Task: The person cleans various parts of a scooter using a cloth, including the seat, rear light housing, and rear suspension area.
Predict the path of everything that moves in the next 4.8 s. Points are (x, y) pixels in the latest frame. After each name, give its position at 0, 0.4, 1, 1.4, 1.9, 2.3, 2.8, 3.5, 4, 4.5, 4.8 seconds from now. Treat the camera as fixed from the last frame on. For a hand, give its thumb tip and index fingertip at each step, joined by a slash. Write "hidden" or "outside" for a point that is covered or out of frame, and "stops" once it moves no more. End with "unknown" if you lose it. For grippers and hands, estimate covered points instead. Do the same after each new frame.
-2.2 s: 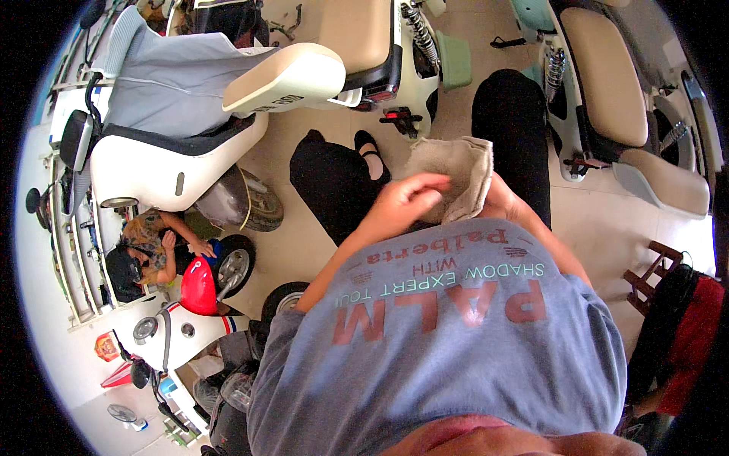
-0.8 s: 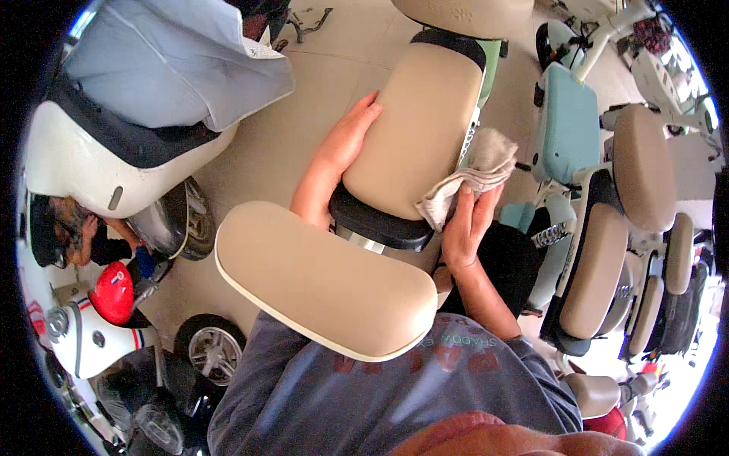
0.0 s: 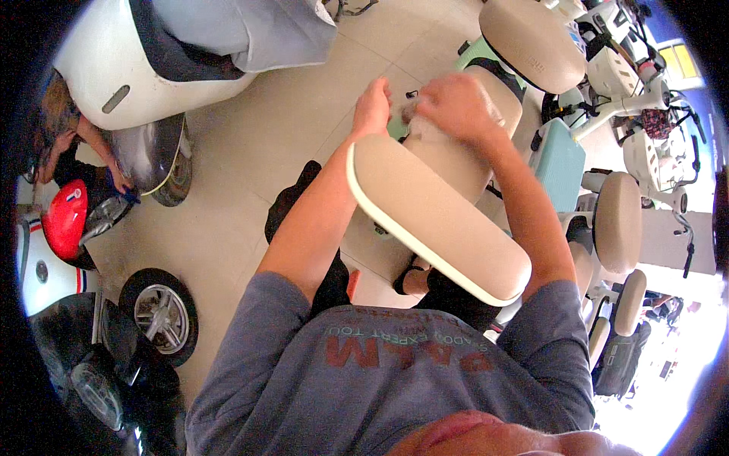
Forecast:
beige cleaning cloth: (421, 123) (461, 82) (484, 73) (501, 82) (504, 77) (528, 94) (506, 80) (520, 104) (514, 98) (514, 103) (515, 120)
left hand: (382, 80)/(389, 84) (373, 74)/(379, 78) (442, 112)/(438, 104) (448, 132)/(434, 101) (446, 137)/(430, 104) (455, 136)/(439, 102) (450, 135)/(433, 101) (442, 130)/(430, 99) (448, 126)/(431, 98) (448, 127)/(433, 100) (448, 117)/(441, 99)
right hand: (422, 105)/(430, 95) (458, 75)/(464, 71) (490, 64)/(487, 58) (504, 81)/(502, 70) (503, 76)/(504, 69) (526, 94)/(529, 96) (508, 87)/(512, 73) (507, 83)/(509, 81) (519, 95)/(515, 93) (519, 90)/(505, 90) (513, 120)/(498, 116)

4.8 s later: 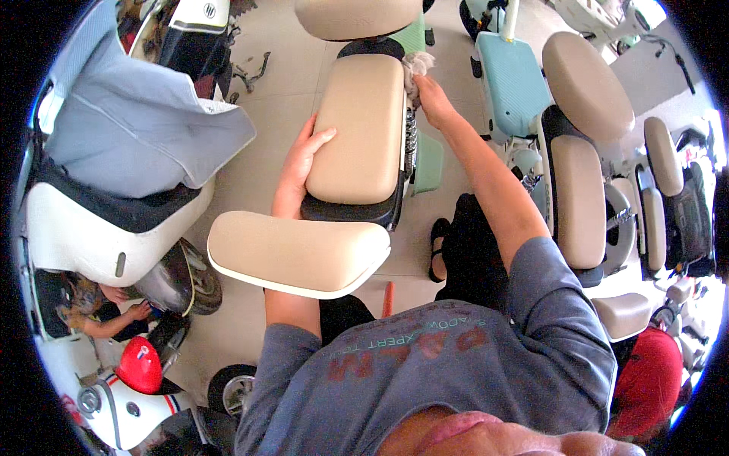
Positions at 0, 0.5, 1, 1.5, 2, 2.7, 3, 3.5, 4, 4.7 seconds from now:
beige cleaning cloth: (416, 72) (399, 76) (405, 74) (395, 187) (391, 282) (402, 280) (397, 287) (437, 203) (349, 91) (318, 145)
left hand: (329, 130)/(326, 115) (324, 134)/(321, 121) (304, 134)/(320, 128) (290, 179)/(307, 164) (370, 275)/(379, 268) (366, 285)/(373, 276) (365, 286)/(365, 276) (206, 212)/(213, 190) (300, 151)/(320, 148) (279, 151)/(298, 148)
right hand: (412, 74)/(402, 80) (408, 72)/(394, 81) (403, 90)/(400, 90) (399, 210)/(397, 188) (402, 275)/(381, 269) (430, 258)/(406, 260) (411, 278)/(398, 275) (440, 229)/(434, 200) (345, 130)/(347, 95) (319, 149)/(318, 130)

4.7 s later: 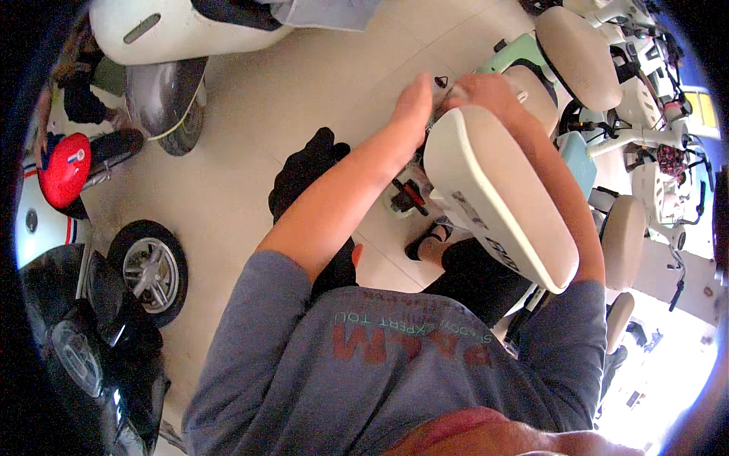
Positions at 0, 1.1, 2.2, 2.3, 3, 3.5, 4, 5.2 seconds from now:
beige cleaning cloth: (453, 100) (421, 172) (534, 91) (516, 115) (528, 124) stops
left hand: (439, 75)/(441, 87) (418, 59)/(427, 59) (474, 101)/(474, 96) (480, 98)/(479, 88) (486, 98)/(487, 84) (475, 78)/(469, 79) (507, 89)/(497, 98) (508, 84)/(495, 81)
right hand: (460, 107)/(466, 92) (434, 165)/(429, 147) (520, 112)/(533, 94) (545, 129)/(544, 108) outside/(606, 455) (575, 415)/(611, 410) (583, 385)/(602, 379) (526, 118)/(550, 98)

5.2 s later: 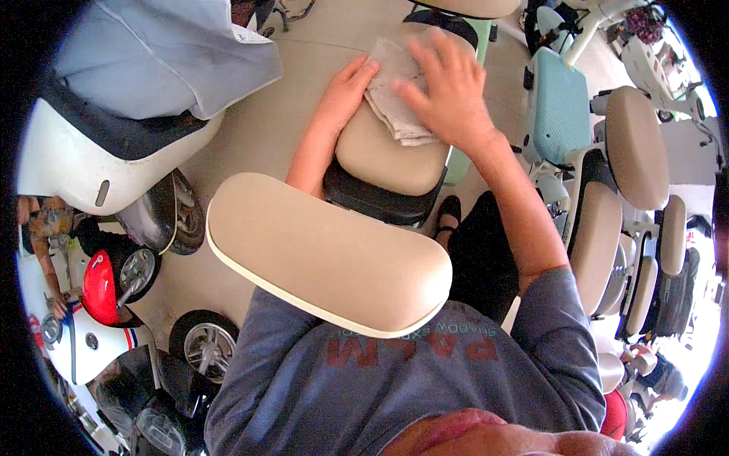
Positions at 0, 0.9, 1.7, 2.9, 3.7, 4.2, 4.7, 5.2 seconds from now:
beige cleaning cloth: (404, 89) (407, 109) (432, 37) (491, 59) outside (388, 107) (402, 17) (384, 150)
left hand: (371, 60)/(372, 60) (365, 66)/(386, 70) (386, 77)/(378, 70) (383, 73)/(380, 68) (391, 75)/(389, 71) (339, 64)/(354, 68) (338, 64)/(356, 67) (332, 108)/(338, 81)
right hand: (401, 83)/(415, 40) (402, 120)/(422, 72) (442, 28)/(444, 29) (504, 51)/(496, 48) outside (400, 137)/(395, 101) (405, 29)/(417, 15) (382, 204)/(377, 167)

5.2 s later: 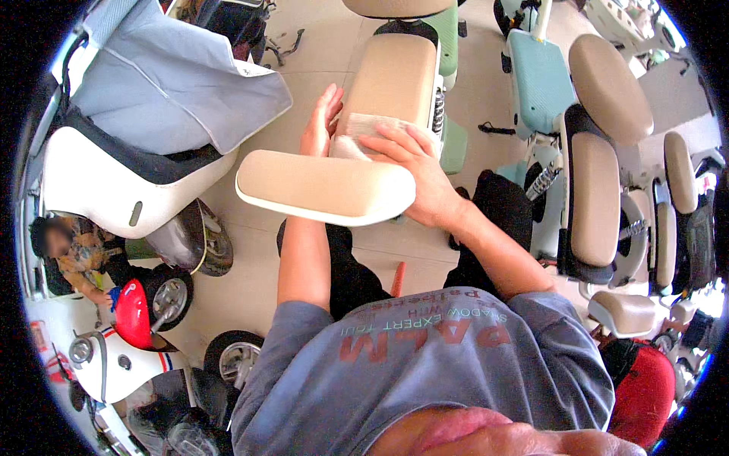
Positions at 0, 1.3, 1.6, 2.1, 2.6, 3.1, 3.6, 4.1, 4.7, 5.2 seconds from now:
beige cleaning cloth: (376, 132) (437, 85) (420, 183) (428, 135) (435, 126) (412, 210) (403, 199) (414, 200) (538, 220) (673, 74)
left hand: (330, 107)/(333, 88) (386, 108)/(391, 86) (365, 91)/(356, 73) (369, 92)/(353, 71) (372, 91)/(357, 67) (366, 93)/(353, 69) (365, 93)/(351, 71) (367, 91)/(354, 69) (313, 127)/(320, 113) (321, 146)/(325, 137)
right hand: (380, 176)/(372, 147) (431, 99)/(431, 85) (426, 196)/(416, 180) (420, 160)/(422, 137) (437, 141)/(429, 130) (419, 206)/(409, 204) (408, 198)/(409, 189) (411, 200)/(412, 197) (561, 229)/(537, 209) (671, 85)/(669, 77)

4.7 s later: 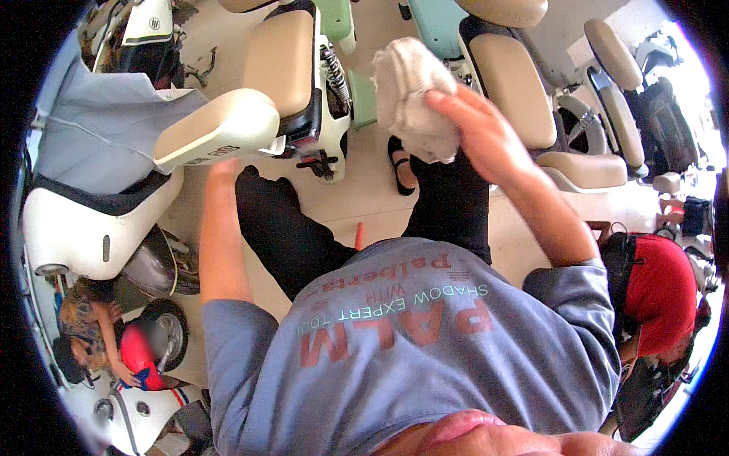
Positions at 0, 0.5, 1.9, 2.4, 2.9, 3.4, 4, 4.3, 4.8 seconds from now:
beige cleaning cloth: (413, 97) outside (484, 2) outside outside outside (526, 55) (475, 80) (513, 63)
left hand: (232, 116)/(236, 104) (244, 131)/(248, 124) (229, 132)/(244, 117) (230, 131)/(247, 115) (223, 153)/(240, 136) (225, 138)/(241, 120) (232, 121)/(248, 111) (233, 123)/(249, 114) (229, 124)/(244, 115)
right hand: (435, 92)/(413, 91) outside (492, 6)/outside (497, 10)/outside outside (469, 5)/outside (540, 69)/(538, 57) (482, 95)/(470, 74) (520, 80)/(525, 76)

